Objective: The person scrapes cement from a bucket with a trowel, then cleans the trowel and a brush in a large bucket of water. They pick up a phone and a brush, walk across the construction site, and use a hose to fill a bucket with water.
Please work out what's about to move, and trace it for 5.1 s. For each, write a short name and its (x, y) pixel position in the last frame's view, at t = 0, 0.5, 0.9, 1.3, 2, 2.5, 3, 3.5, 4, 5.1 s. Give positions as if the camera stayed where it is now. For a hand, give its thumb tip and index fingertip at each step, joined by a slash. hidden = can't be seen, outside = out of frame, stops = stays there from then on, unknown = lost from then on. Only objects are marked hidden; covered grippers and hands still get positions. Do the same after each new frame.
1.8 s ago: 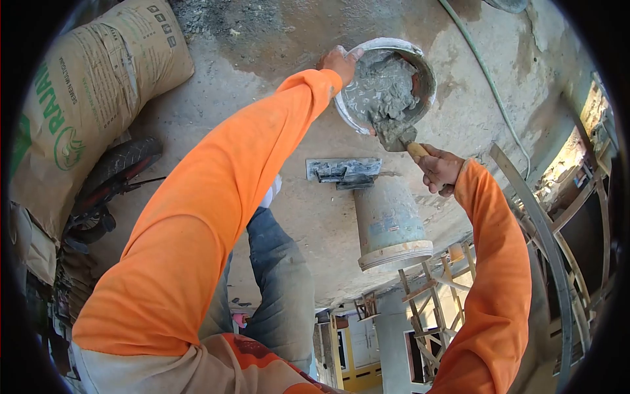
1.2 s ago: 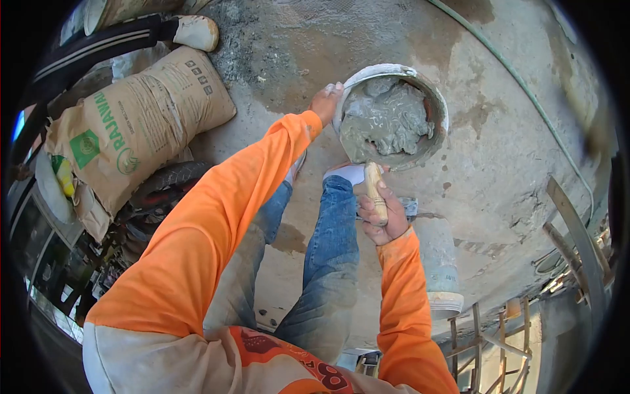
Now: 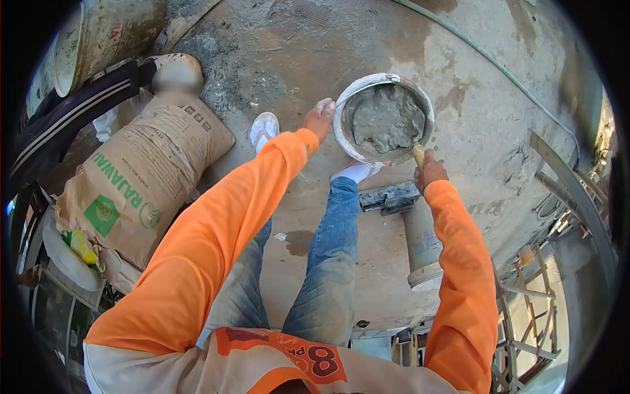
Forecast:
small white mortar bucket: (384, 119) (387, 120) (386, 120) (385, 120) (384, 120) (380, 131) (378, 134) (377, 134) (375, 132) (381, 136)
wooden-handled trowel: (416, 150) (371, 149) (386, 157) (412, 176) (424, 141) (401, 161) (368, 166) (413, 183) (408, 144) (368, 165)
left hand: (330, 103)/(325, 98) (339, 109)/(339, 100) (339, 110)/(337, 100) (336, 109)/(336, 100) (336, 113)/(337, 107) (334, 124)/(336, 119) (331, 129)/(332, 125) (337, 123)/(332, 123) (342, 111)/(331, 127) (346, 111)/(342, 124)
right hand: (418, 168)/(426, 154) (363, 166)/(369, 160) (393, 171)/(380, 168) (417, 195)/(409, 194) (432, 154)/(432, 139) (397, 182)/(399, 175) (364, 178)/(364, 179) (413, 208)/(422, 191) (406, 160)/(417, 142) (367, 176)/(358, 168)

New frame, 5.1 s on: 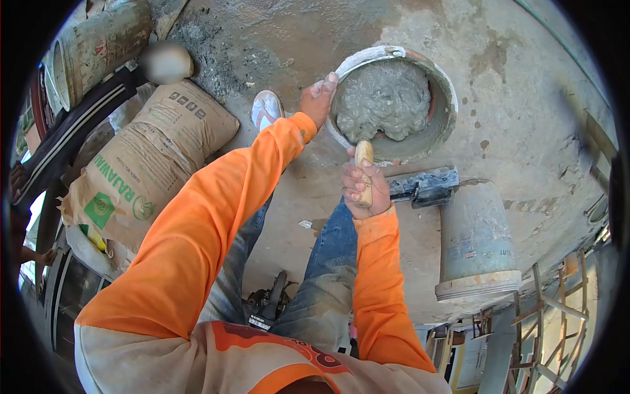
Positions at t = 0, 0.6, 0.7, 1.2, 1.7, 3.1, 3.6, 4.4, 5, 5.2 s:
wooden-handled trowel: (364, 145) (385, 144) (383, 151) (412, 185) (431, 124) (386, 210) (423, 187) (393, 152) (381, 179) (382, 202)
left hand: (334, 74)/(335, 93) (332, 72)/(336, 87) (331, 73)/(335, 86) (322, 83)/(325, 92) (324, 85)/(326, 94) (308, 104)/(305, 102) (283, 110)/(284, 104) (325, 94)/(325, 88) (325, 95)/(325, 88) (304, 127)/(295, 105)
right hand: (363, 160)/(351, 149) (401, 173)/(388, 139) (401, 183)/(385, 151) (391, 235)/(412, 199) (427, 155)/(440, 135) (373, 239)/(389, 216) (407, 246)/(436, 200) (388, 179)/(389, 170) (388, 210)/(368, 182) (369, 236)/(372, 208)

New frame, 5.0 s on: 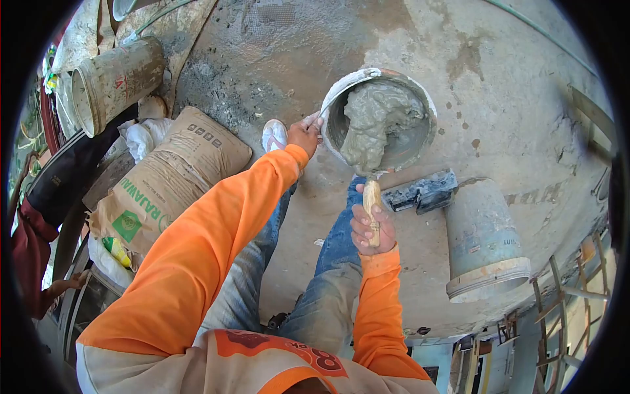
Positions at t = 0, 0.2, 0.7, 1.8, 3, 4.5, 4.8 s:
wooden-handled trowel: (370, 180) (373, 198) (378, 147) (395, 168) (367, 147) stops
small black plastering float: (434, 201) (434, 201) (434, 201) hidden (443, 198) (367, 306) (366, 299)
left hand: (321, 119)/(321, 113) (306, 147)/(297, 129) (235, 264)/(233, 245) unknown
right hand: (378, 205)/(360, 185) (363, 226)/(365, 205) (365, 168)/(385, 157) (388, 195)/(402, 178) (439, 205)/(445, 212) (469, 310)/(473, 307) (473, 262)/(483, 256)

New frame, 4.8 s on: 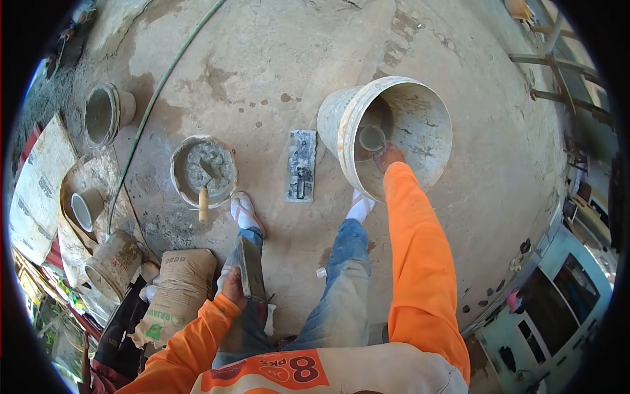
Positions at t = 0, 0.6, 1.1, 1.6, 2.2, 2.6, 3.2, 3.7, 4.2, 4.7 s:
small black plastering float: (251, 269) (391, 151) (344, 122) (363, 147) (351, 132) (334, 125) (346, 147) (356, 146) (360, 145) (338, 133)
paintbrush with orange-tipped handle: hidden (376, 114) (381, 119) (384, 105) (403, 147) (392, 128) (400, 137) (398, 137) (398, 131) (388, 149)
left hand: (238, 265)/(250, 261) (385, 148)/(385, 151) (350, 118)/(334, 120) (355, 132)/(350, 137) (347, 126)/(343, 131) (336, 131)/(335, 135) (341, 140)/(347, 139) (343, 135)/(350, 135) (351, 134)/(353, 135) (335, 129)/(350, 134)
right hand: (375, 153)/(385, 138) (369, 113)/(371, 114) (373, 124)/(376, 125) (377, 110)/(373, 103) (394, 141)/(391, 132) (380, 123)/(379, 121) (394, 131)/(394, 129) (388, 133)/(387, 129) (390, 131)/(389, 124) (383, 140)/(377, 133)

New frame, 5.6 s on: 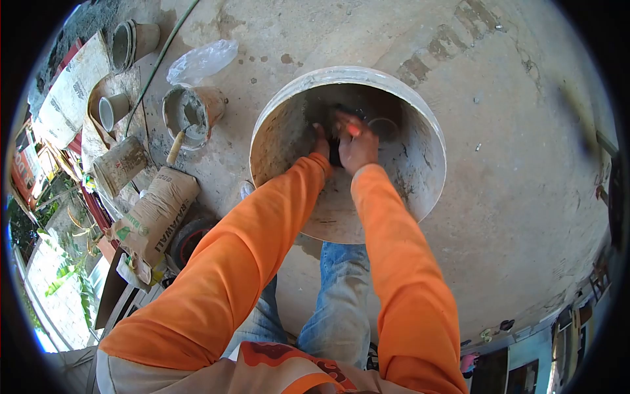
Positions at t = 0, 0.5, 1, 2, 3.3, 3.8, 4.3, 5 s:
small black plastering float: (335, 141) (336, 119) (341, 126) (338, 119) (344, 148) (332, 129) (334, 118) (331, 127)
paintbrush with orange-tipped handle: (348, 125) (397, 108) (386, 118) (357, 170) (400, 114) (365, 148) (362, 156) (364, 151)
left hand: (317, 121)/(346, 130) (338, 111)/(344, 115) (339, 142)/(335, 119) (330, 106)/(346, 117) (339, 118)/(357, 140) (326, 102)/(348, 119) (329, 103)/(345, 115) (317, 103)/(340, 113)
right hand: (341, 126)/(340, 115) (378, 110)/(381, 106) (372, 118)/(376, 118) (352, 160)/(353, 150) (385, 110)/(390, 110) (356, 139)/(358, 135) (357, 141)/(360, 140) (363, 149)/(364, 139)

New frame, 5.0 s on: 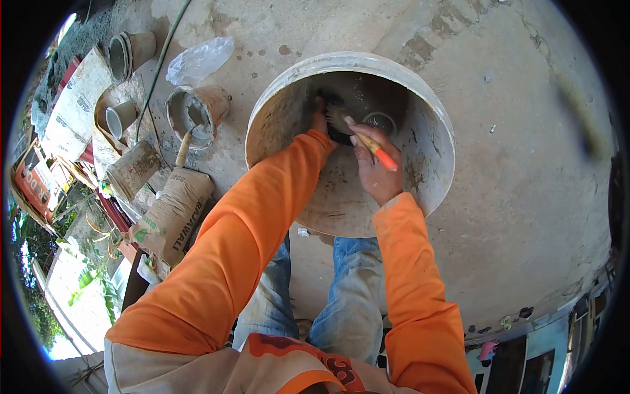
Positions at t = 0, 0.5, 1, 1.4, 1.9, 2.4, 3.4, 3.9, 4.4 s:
small black plastering float: (335, 116) (347, 137) (353, 138) (340, 113) (356, 129) (333, 130) (273, 198) (267, 211) (202, 249)
paintbrush with orange-tipped handle: (365, 141) (405, 129) (398, 95) (379, 150) (380, 81) (364, 129) (293, 288) (311, 221) (345, 228)
left hand: (317, 92)/(343, 101) (330, 111)/(361, 121) (336, 109)/(362, 121) (341, 83)/(349, 91) (332, 99)/(322, 107) (322, 126)/(310, 120) (288, 213)/(259, 179) (283, 225)/(249, 191) (206, 259)/(187, 207)
right hand: (364, 139)/(364, 128) (396, 121)/(402, 114) (382, 92)/(389, 91) (366, 140)/(367, 138) (355, 77)/(355, 82) (345, 108)/(346, 110) (270, 273)/(299, 227) (292, 204)/(304, 178) (342, 198)/(338, 200)

